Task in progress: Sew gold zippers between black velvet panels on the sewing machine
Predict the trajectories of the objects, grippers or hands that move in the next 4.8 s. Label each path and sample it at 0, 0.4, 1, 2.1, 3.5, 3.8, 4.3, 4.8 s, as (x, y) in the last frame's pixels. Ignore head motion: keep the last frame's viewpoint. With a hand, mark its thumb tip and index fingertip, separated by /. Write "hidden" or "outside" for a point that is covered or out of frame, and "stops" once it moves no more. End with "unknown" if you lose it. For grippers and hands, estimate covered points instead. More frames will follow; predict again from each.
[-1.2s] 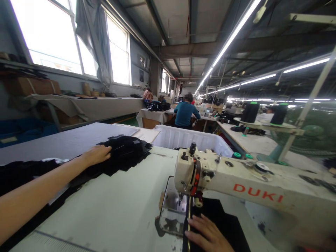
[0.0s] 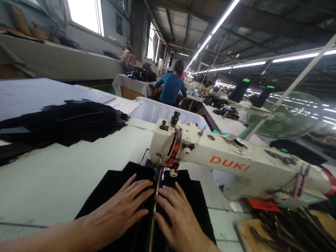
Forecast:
black velvet panel with attached gold zipper: (181, 210) (181, 200) (180, 200) (180, 198) (179, 193) (179, 193) (178, 202) (181, 214)
plain black velvet panel: (120, 203) (123, 194) (119, 195) (121, 191) (124, 187) (125, 187) (119, 199) (103, 220)
left hand: (146, 211)/(156, 195) (146, 207)/(161, 183) (144, 213)/(156, 186) (140, 212)/(155, 186) (145, 200)/(158, 179) (145, 199)/(158, 177) (149, 194)/(160, 174) outside/(144, 228)
right hand: (155, 215)/(153, 199) (160, 201)/(157, 181) (158, 204)/(154, 188) (161, 205)/(155, 187) (157, 192)/(156, 177) (157, 191)/(156, 176) (160, 188)/(156, 175) outside/(147, 223)

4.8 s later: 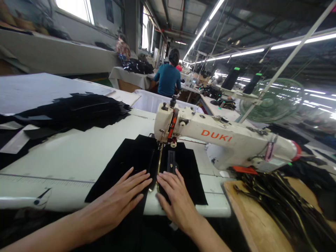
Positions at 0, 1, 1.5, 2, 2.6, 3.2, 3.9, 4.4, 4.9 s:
black velvet panel with attached gold zipper: (180, 174) (181, 175) (179, 175) (180, 175) (179, 174) (178, 174) (177, 175) (179, 173) (177, 165)
left hand: (138, 199)/(153, 182) (137, 200)/(156, 187) (137, 202)/(158, 191) (136, 201)/(157, 191) (135, 201)/(156, 189) (135, 200)/(155, 191) (133, 208)/(156, 192) unknown
right hand: (158, 197)/(155, 179) (166, 205)/(158, 187) (169, 199)/(155, 187) (162, 197)/(154, 187) (159, 193)/(152, 190) (159, 191)/(151, 189) (161, 196)/(150, 188) (161, 186)/(154, 191) (161, 170)/(155, 175)

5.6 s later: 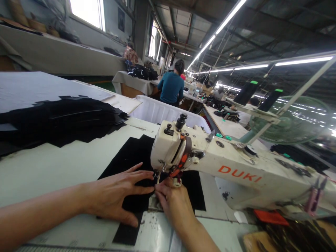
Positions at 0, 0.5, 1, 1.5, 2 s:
plain black velvet panel: (129, 175) (130, 170) (129, 169) (132, 169) (132, 165)
left hand: (134, 226)/(158, 190) (138, 213)/(158, 183) (139, 209)/(157, 183) (141, 201)/(161, 188) (142, 192)/(159, 179)
right hand: (158, 190)/(153, 191) (163, 186)/(163, 178) (165, 175)/(166, 173) (160, 189)/(155, 182) (162, 185)/(157, 178)

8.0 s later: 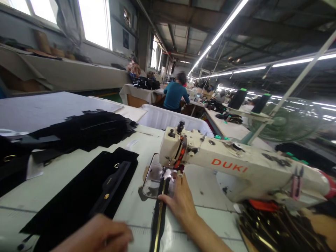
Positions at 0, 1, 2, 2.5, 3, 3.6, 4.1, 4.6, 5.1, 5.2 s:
gold zipper on black tape: (160, 213) (162, 210) (162, 204) (162, 204) (162, 202) (161, 216) (168, 210) (163, 210) (162, 219) (161, 219)
black velvet panel with leather trim and gold rings: (90, 197) (136, 199) (138, 193) (138, 191) (138, 189) (130, 203) (133, 191) (126, 209) (128, 209) (126, 212)
left hand: (133, 207)/(131, 216) (155, 209)/(164, 185) (155, 198)/(167, 182) (154, 192)/(166, 177) (156, 191)/(167, 177) (148, 243)/(162, 196) (135, 195)/(135, 193) (136, 239)/(156, 220) outside/(160, 234) outside/(160, 234)
right hand: (162, 194)/(167, 175) (164, 197)/(161, 188) (168, 191)/(163, 180) (167, 186)/(163, 175) (168, 186)/(163, 175) (174, 204)/(164, 187) (182, 232)/(173, 226) outside/(150, 244) outside outside

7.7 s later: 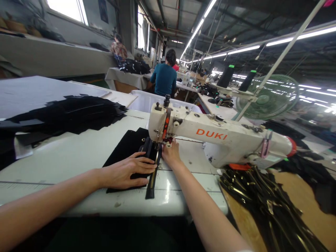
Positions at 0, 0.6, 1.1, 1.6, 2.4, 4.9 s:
gold zipper on black tape: (156, 165) (155, 166) (155, 153) (157, 150) (157, 147) (154, 174)
black velvet panel with leather trim and gold rings: (130, 158) (127, 155) (131, 144) (133, 140) (134, 137) (175, 177)
left hand: (147, 182)/(160, 170) (141, 195)/(157, 171) (145, 178)/(159, 158) (146, 174)/(158, 154) (149, 170)/(158, 152) (135, 207)/(136, 210)
right hand: (162, 145)/(162, 143) (164, 160)/(157, 154) (165, 161)/(154, 153) (163, 161)/(155, 154) (165, 161)/(156, 151) (161, 180)/(154, 169)

